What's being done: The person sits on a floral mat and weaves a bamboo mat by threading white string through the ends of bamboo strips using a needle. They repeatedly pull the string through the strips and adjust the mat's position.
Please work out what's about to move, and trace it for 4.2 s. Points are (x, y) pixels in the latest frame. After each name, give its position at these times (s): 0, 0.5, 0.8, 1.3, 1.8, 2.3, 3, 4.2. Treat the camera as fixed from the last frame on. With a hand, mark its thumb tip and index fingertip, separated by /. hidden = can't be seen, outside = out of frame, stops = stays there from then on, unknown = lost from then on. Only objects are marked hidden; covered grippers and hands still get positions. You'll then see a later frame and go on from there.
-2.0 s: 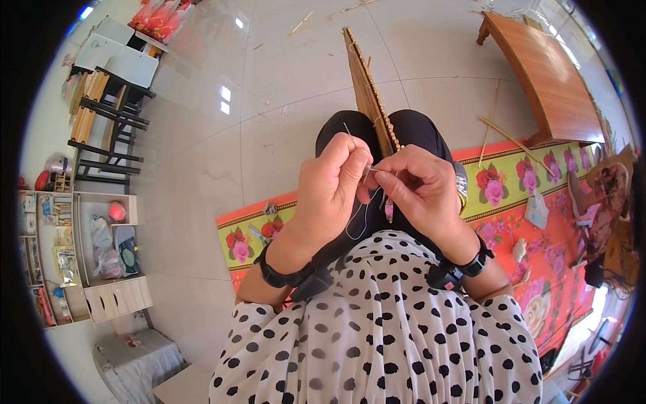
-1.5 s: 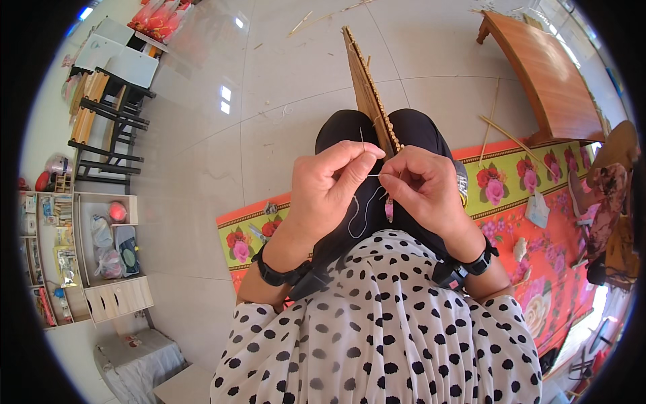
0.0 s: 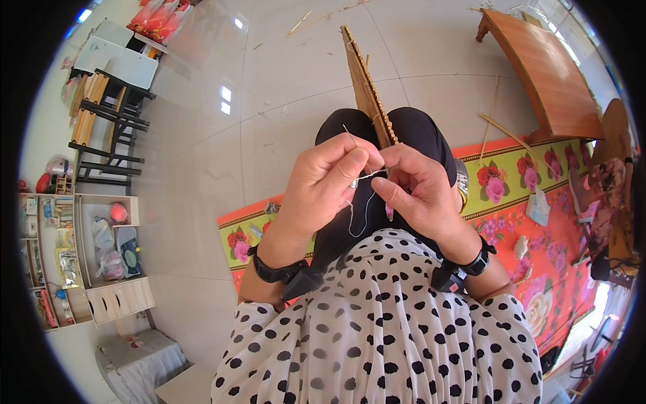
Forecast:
bamboo strip mat: (369, 94) (369, 94) (369, 94) (369, 94) (369, 94) (369, 94) (369, 94) (366, 111)
metal needle: (353, 139) (351, 141) (347, 143) (344, 142) (360, 148) (314, 134) (327, 151) (187, 156)
white string: (360, 207) (362, 205) (362, 205) (363, 204) (363, 204) (361, 189) (365, 190) (291, 182)
left hand: (360, 145)/(376, 161) (354, 146)/(373, 158) (352, 146)/(372, 158) (347, 144)/(366, 161) (361, 150)/(367, 163) (315, 133)/(329, 148) (332, 158)/(356, 168) (183, 161)/(198, 153)
right hand: (375, 184)/(373, 171) (371, 184)/(371, 171) (374, 177)/(374, 168) (382, 173)/(383, 171) (388, 170)/(391, 167) (406, 191)/(408, 186) (375, 201)/(369, 203) (386, 170)/(405, 162)

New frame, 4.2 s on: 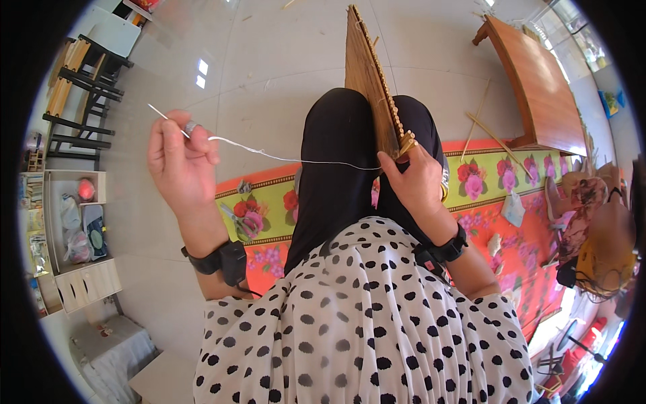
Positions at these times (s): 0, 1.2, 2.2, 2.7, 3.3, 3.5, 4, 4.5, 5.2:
bamboo strip mat: (373, 93) (380, 67) (370, 51) (378, 57) (385, 57) (382, 58) (384, 66) (390, 64) (401, 63)
metal needle: (170, 121) (277, 104) hidden hidden hidden hidden (357, 88) hidden hidden
white string: (288, 160) (350, 111) (361, 104) hidden hidden hidden hidden (374, 113) (386, 104)
left hand: (164, 126)/(183, 117) (270, 93)/(286, 97) (353, 67)/(366, 69) (320, 85)/(331, 84) (322, 81)/(332, 80) (328, 89)/(334, 87) (356, 92)/(353, 84) (382, 84)/(385, 87) (404, 90)/(406, 93)
right hand: (382, 157)/(401, 150) (409, 36)/(425, 62) (375, 89)/(387, 67) (350, 109)/(365, 79) (349, 110)/(363, 79) (353, 110)/(365, 82) (375, 105)/(388, 79) (390, 104)/(403, 80) (414, 99)/(427, 90)

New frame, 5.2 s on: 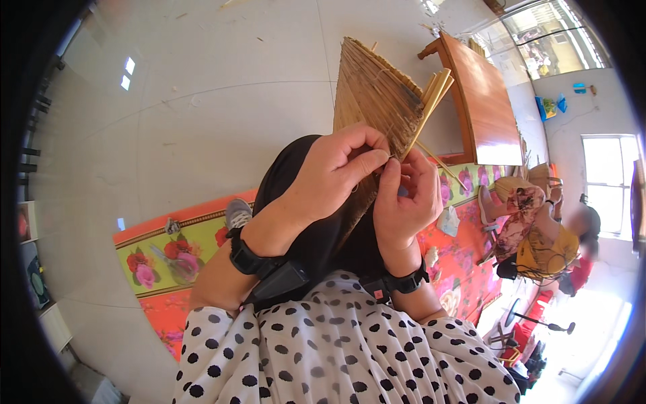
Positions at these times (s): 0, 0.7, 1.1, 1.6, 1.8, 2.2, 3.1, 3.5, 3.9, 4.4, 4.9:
metal needle: hidden (362, 163) hidden hidden hidden hidden (349, 154) (343, 152) (340, 152) (334, 150) (329, 148)
white string: (359, 172) (374, 163) (384, 156) (383, 157) (383, 157) (375, 156) (357, 156) (346, 156) (343, 155) (337, 154) (328, 162)
left hand: (381, 154)/(380, 156) (351, 170)/(349, 162) (352, 162)/(365, 152) (351, 161)/(368, 153) (351, 160)/(368, 152) (352, 158)/(366, 153) (335, 150)/(355, 141) (327, 150)/(343, 140) (328, 150)/(339, 141) (323, 148)/(333, 141) (316, 148)/(322, 142)
right hand: (386, 159)/(404, 151) (392, 161)/(411, 151) (396, 161)/(413, 153) (397, 162)/(413, 153) (397, 162)/(413, 153) (395, 162)/(411, 153) (356, 164)/(389, 154) (347, 165)/(379, 153) stops

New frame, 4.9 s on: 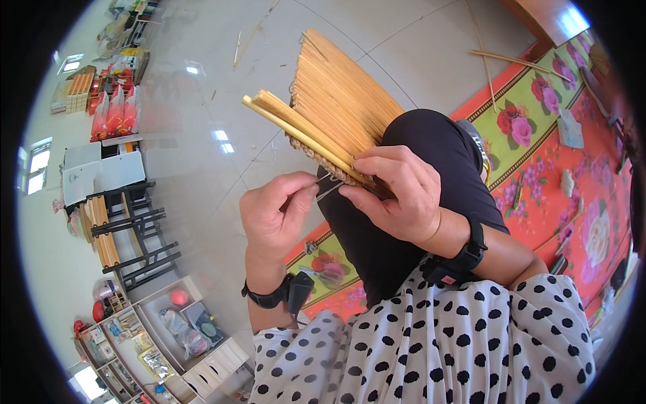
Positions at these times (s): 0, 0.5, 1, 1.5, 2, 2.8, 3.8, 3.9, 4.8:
bamboo strip mat: (341, 109) (338, 107) (339, 107) (338, 106) (338, 108) (339, 109) (343, 107) (341, 106) (325, 183)
left hand: (312, 185)/(309, 181) (313, 183)/(311, 178) (317, 178)/(314, 173) (317, 177)/(315, 172) (322, 182)/(322, 172) (314, 181)/(313, 179) (301, 164)/(274, 162) (298, 155)/(271, 155) (219, 210)/(199, 188)
right hand: (344, 188)/(358, 165) (346, 188)/(352, 165) (346, 186)/(350, 163) (345, 186)/(349, 164) (347, 185)/(350, 163) (348, 182)/(352, 161) (344, 176)/(351, 161) (344, 176)/(350, 162) (318, 283)/(310, 262)

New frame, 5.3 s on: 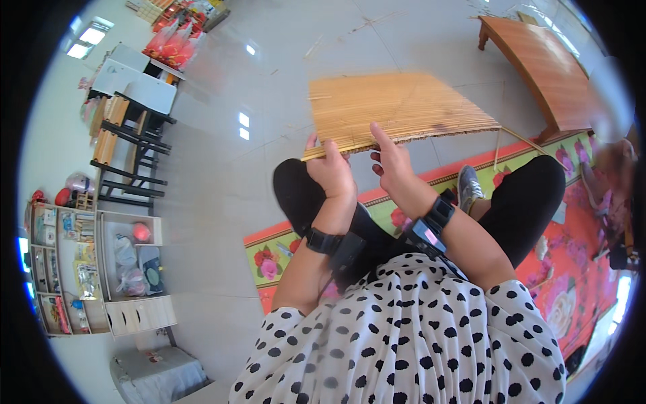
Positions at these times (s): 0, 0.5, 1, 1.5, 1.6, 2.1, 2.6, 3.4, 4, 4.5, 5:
bamboo strip mat: (389, 109) (416, 140) (422, 148) (422, 148) (422, 149) (433, 140) (426, 131) (437, 134) (439, 138) (437, 125) (414, 75)
left hand: (327, 137)/(316, 132) (377, 192)/(363, 173) (428, 197)/(430, 185) (441, 203)/(442, 195) (444, 202)/(445, 196) (458, 197)/(459, 184) (445, 178)/(446, 163) (459, 203)/(468, 181) (460, 210)/(463, 186) (431, 178)/(442, 150) (403, 162)/(426, 126)
right hand: (373, 125)/(374, 138) (416, 150)/(421, 155) (449, 160)/(448, 162) (470, 186)/(464, 200) (463, 186)/(457, 202) (467, 172)/(464, 187) (511, 149)/(517, 142) (468, 168)/(479, 175) (473, 172)/(485, 177) (475, 143)/(481, 149) (484, 133)/(483, 133)

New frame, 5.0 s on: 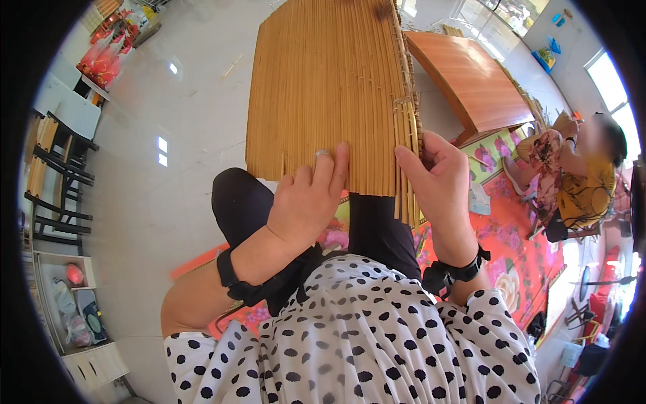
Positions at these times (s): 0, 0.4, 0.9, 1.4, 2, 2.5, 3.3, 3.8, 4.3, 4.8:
bamboo strip mat: (328, 96) (323, 129) (312, 173) (329, 177) (332, 175) (329, 173) (326, 175) (331, 178) (330, 174) (335, 173)
white string: hidden hidden hidden hidden hidden hidden (310, 159) (382, 190) (348, 175) (349, 176)
left hand: (318, 182)/(339, 145) (329, 226)/(363, 191) (355, 259)/(378, 232) (392, 247)/(403, 234) (418, 214)/(418, 211) (416, 215)/(417, 212) (149, 28)/(158, 23) (346, 170)/(350, 164) (401, 204)/(403, 200) (392, 212)/(391, 208)
right hand: (398, 146)/(397, 147) (416, 178)/(408, 176) (401, 204)/(394, 202) (401, 231)/(401, 223) (407, 223)/(405, 231) (408, 220)/(405, 224) (405, 219)/(403, 228) stops

